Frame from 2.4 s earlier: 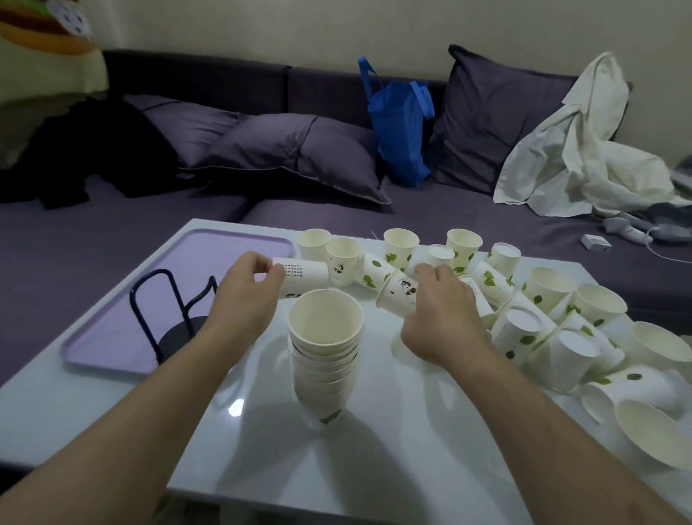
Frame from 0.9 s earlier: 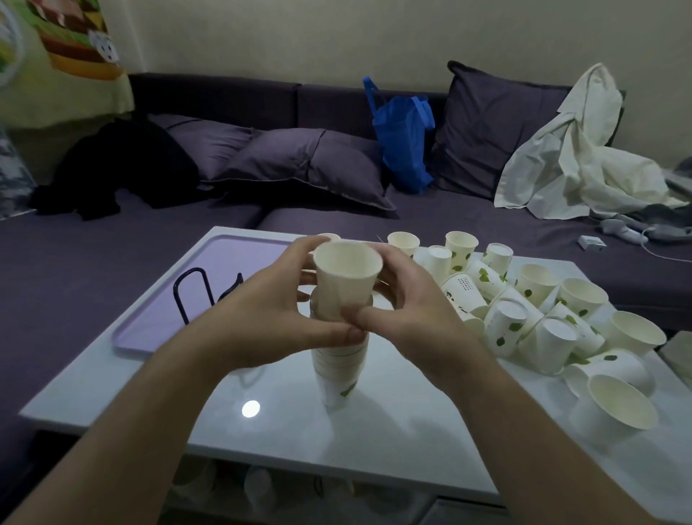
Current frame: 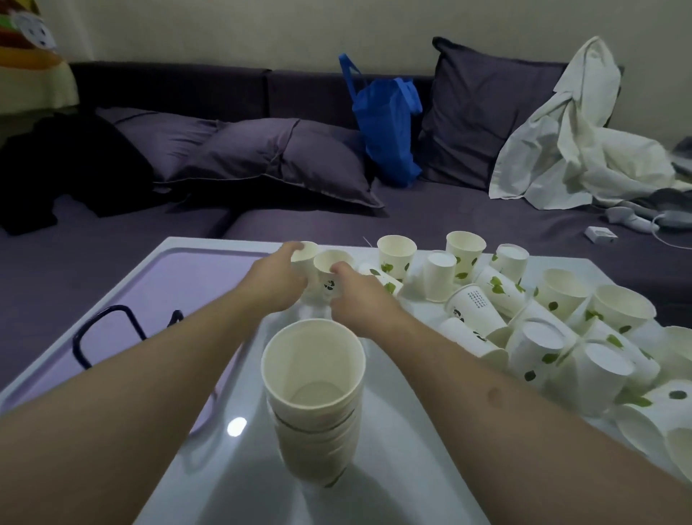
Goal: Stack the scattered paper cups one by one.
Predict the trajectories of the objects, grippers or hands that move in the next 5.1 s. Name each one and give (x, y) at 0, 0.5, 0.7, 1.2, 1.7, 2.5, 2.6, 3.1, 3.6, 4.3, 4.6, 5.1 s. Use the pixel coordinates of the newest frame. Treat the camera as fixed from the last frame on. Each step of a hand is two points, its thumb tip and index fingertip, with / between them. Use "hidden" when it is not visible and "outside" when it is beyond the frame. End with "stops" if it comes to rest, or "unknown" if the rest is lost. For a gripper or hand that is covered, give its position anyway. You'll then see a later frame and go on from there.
white paper cup: (304, 260) (278, 270) (238, 230) (290, 344) (314, 381) hidden hidden hidden hidden hidden hidden hidden
panda print paper cup: (333, 273) (344, 290) (391, 298) (445, 307) (360, 299) (333, 359) (333, 359) (333, 359) (333, 359) (333, 359) (333, 359) hidden
panda print paper cup: (471, 343) (471, 343) (471, 343) (471, 343) (471, 343) (471, 343) (464, 370) (377, 375) (281, 381) (228, 267) (292, 284) (332, 386)
leaf print paper cup: (382, 281) (382, 281) (382, 281) (382, 281) (382, 281) (382, 281) (382, 281) (382, 281) (382, 281) (365, 291) (417, 273) (475, 146)
left hand: (302, 276)/(299, 247) (286, 256)/(268, 272) (220, 191)/(232, 232) (325, 379)/(261, 251) (349, 436)/(307, 308) (259, 329)/(296, 339) (284, 336)/(307, 341) (337, 405)/(337, 343) (327, 394)/(318, 346) (277, 270)/(235, 219) (345, 320)/(295, 183) (379, 412)/(336, 269)
right hand: (344, 302)/(333, 276) (334, 304)/(353, 316) (390, 281)/(409, 316) (460, 283)/(490, 250) (353, 311)/(384, 237) (455, 368)/(473, 338) (448, 371)/(472, 341) (341, 379)/(334, 344) (334, 357)/(315, 332) (374, 325)/(380, 297) (400, 311)/(418, 284) (439, 231)/(438, 173)

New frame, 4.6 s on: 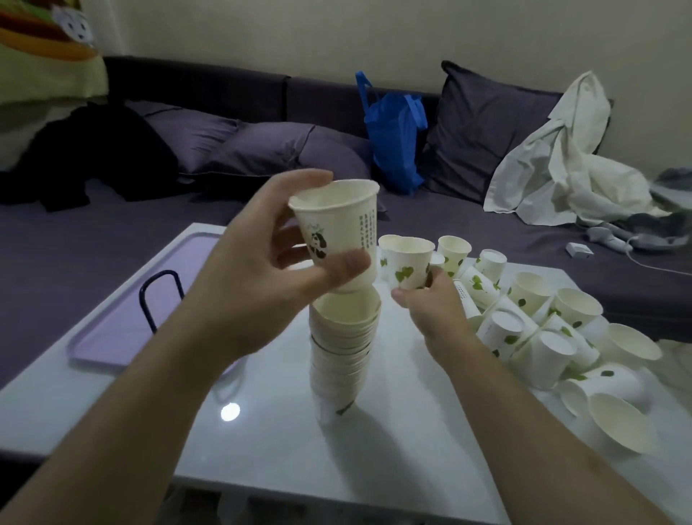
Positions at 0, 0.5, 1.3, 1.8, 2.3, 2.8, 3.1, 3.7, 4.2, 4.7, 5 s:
leaf print paper cup: (409, 263) (444, 170) (366, 280) (382, 279) (382, 279) (382, 279) (382, 279) (382, 279) hidden hidden hidden
leaf print paper cup: (500, 334) (500, 334) (500, 334) (540, 333) (459, 345) (423, 423) (442, 435) (363, 220) (369, 277) hidden hidden
plain white paper cup: (616, 430) (616, 430) (616, 430) (616, 430) (616, 430) (616, 430) (633, 440) (521, 359) (481, 241) (375, 278) (373, 279)
left hand: (359, 266)/(331, 184) (374, 334)/(352, 243) (392, 333)/(367, 270) (329, 253)/(329, 249) (312, 301)/(308, 324) (464, 485)/(429, 394) (485, 495)/(444, 419) (410, 242)/(342, 193) (410, 303)/(379, 228) (372, 355)/(353, 270) (295, 337)/(315, 295)
right hand: (394, 292)/(409, 273) (419, 220)/(422, 185) (412, 262)/(377, 254) (488, 322)/(506, 305) (483, 316)/(506, 315) (513, 379)/(519, 385) (583, 429)/(627, 391) (519, 347)/(526, 317) (491, 231)/(492, 211) (403, 263)/(394, 210) (454, 323)/(456, 298)

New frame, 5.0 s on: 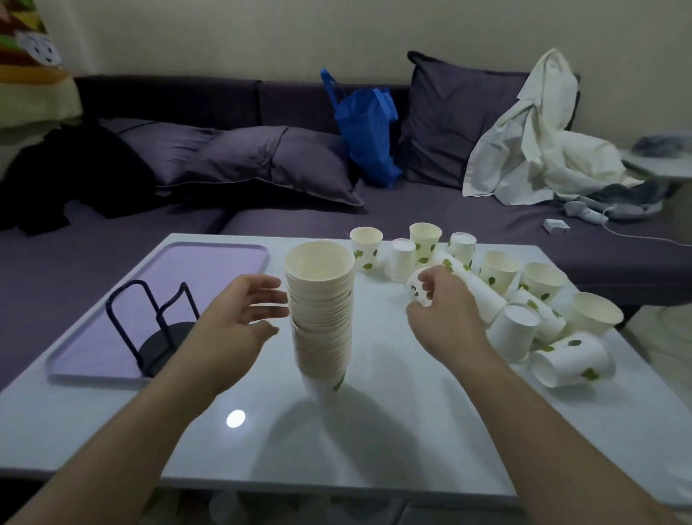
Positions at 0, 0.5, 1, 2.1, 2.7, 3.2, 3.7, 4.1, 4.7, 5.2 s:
panda print paper cup: (422, 285) (413, 285) (362, 284) (248, 175) (321, 265) hidden hidden hidden hidden hidden
leaf print paper cup: (365, 248) (365, 248) (365, 248) (390, 225) (407, 175) (320, 253) (323, 248) stops
plain white paper cup: (512, 332) (512, 332) (512, 332) (512, 332) (512, 332) (512, 332) (505, 337) (499, 340) (412, 402) (417, 421)
left hand: (258, 333)/(276, 290) (277, 322)/(288, 295) (311, 321)/(301, 293) (277, 192)/(254, 168) (343, 300)/(319, 244) (346, 307)/(322, 245) (342, 288)/(287, 226) (306, 335)/(267, 281) (456, 454)/(398, 355) (443, 447)/(407, 384)
right hand: (417, 305)/(418, 281) (408, 297)/(412, 271) (343, 293)/(354, 275) (393, 227)/(397, 228) (421, 180)/(443, 169) (324, 284)/(323, 207) (460, 307)/(456, 275) (513, 340)/(520, 327) (430, 374)/(429, 378) (541, 366)/(611, 341)

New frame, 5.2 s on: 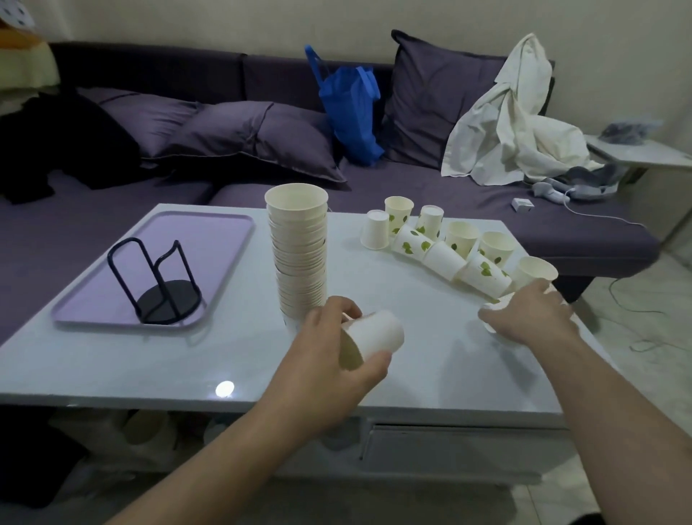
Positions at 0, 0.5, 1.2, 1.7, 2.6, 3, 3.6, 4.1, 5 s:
plain white paper cup: (371, 338) (367, 302) (262, 139) (289, 199) hidden hidden hidden hidden hidden
leaf print paper cup: (503, 312) (491, 295) (436, 257) (381, 137) (302, 194) (302, 194) (302, 194) (302, 194) hidden
plain white paper cup: (375, 229) (375, 229) (375, 229) (375, 229) (375, 229) (335, 234) (270, 240) (256, 199) (301, 196)
leaf print paper cup: (398, 213) (398, 213) (398, 213) (398, 213) (398, 213) (398, 213) (398, 213) (378, 200) (374, 135)
left hand: (389, 355)/(364, 311) (383, 315)/(357, 269) (285, 167)/(242, 97) (314, 229)/(283, 180) (264, 216)/(285, 224) (276, 244)/(281, 247) (291, 252)/(284, 234) (267, 206)/(239, 189) (321, 213)/(290, 140)
right hand: (485, 313)/(542, 292) (487, 309)/(503, 308) (454, 248)/(452, 229) (410, 136)/(412, 111) (386, 239)/(379, 226) (366, 223)/(375, 219) (330, 223)/(329, 227) (373, 224)/(372, 226) (383, 168)/(379, 140)

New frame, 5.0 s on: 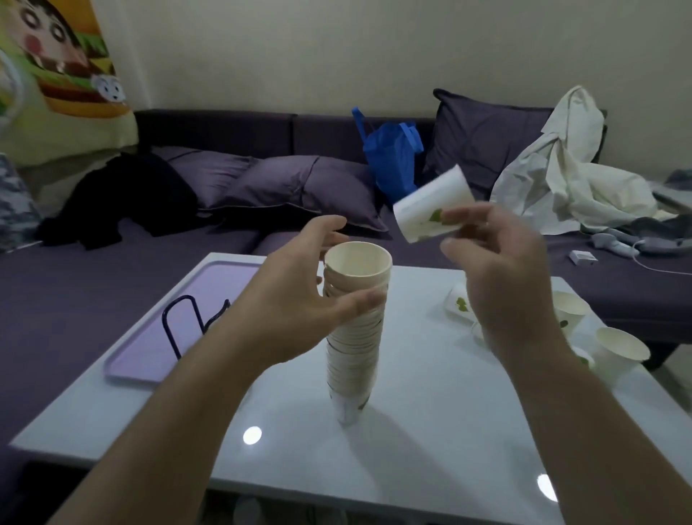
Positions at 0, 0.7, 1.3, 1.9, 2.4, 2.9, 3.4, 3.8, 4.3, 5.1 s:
leaf print paper cup: (435, 206) (357, 253) (357, 253) (357, 253) (357, 253) (357, 253) (357, 253) hidden hidden hidden
plain white paper cup: hidden hidden (475, 335) (388, 326) (314, 305) (302, 261) (306, 171) (356, 255) (353, 253) hidden
leaf print paper cup: (461, 303) (461, 303) (461, 303) (461, 303) (457, 310) (453, 316) (441, 304) (447, 236) (391, 198) (351, 240)
left hand: (385, 296)/(351, 216) (318, 243)/(332, 253) (313, 303)/(328, 309) (327, 339)/(336, 318) (335, 319)/(331, 315) (311, 267)/(314, 255) (325, 192)/(308, 156) (392, 290)/(347, 215) (378, 303)/(358, 250) (388, 279)/(333, 208)
right hand: (449, 244)/(445, 215) (451, 260)/(439, 256) (475, 346)/(488, 318) (369, 322)/(387, 303) (433, 320)/(432, 277) (463, 330)/(453, 308) (430, 315)/(447, 294) (447, 230)/(475, 201) (389, 209)/(423, 158) (408, 243)/(401, 205)

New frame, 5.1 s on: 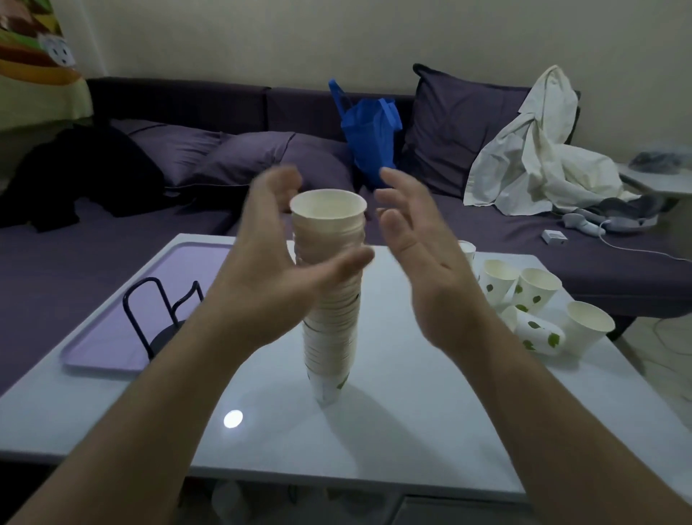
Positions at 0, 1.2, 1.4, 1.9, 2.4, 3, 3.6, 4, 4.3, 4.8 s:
leaf print paper cup: (534, 331) (427, 374) (419, 377) (436, 381) (436, 327) (321, 179) hidden hidden hidden hidden
plain white paper cup: (585, 327) (585, 327) (585, 327) (574, 322) (527, 258) (454, 132) (330, 207) stops
leaf print paper cup: (496, 281) (496, 281) (496, 281) (496, 281) (496, 281) (496, 281) (496, 281) (496, 281) (496, 281) (463, 317)
left hand: (367, 253)/(307, 176) (472, 385)/(433, 347) (456, 384)/(423, 354) (478, 389)/(444, 347) (495, 319)/(457, 292) (367, 199)/(303, 142) (363, 250)/(312, 178) (468, 288)/(464, 236) (448, 364)/(448, 336) (456, 364)/(429, 323)
right hand: (388, 212)/(380, 174) (437, 361)/(436, 355) (503, 312)/(515, 303) (565, 334)/(571, 344) (535, 237)/(537, 242) (478, 112)/(500, 105) (318, 216)/(332, 147) (468, 263)/(470, 243) (486, 318)/(483, 298) (479, 301)/(480, 315)

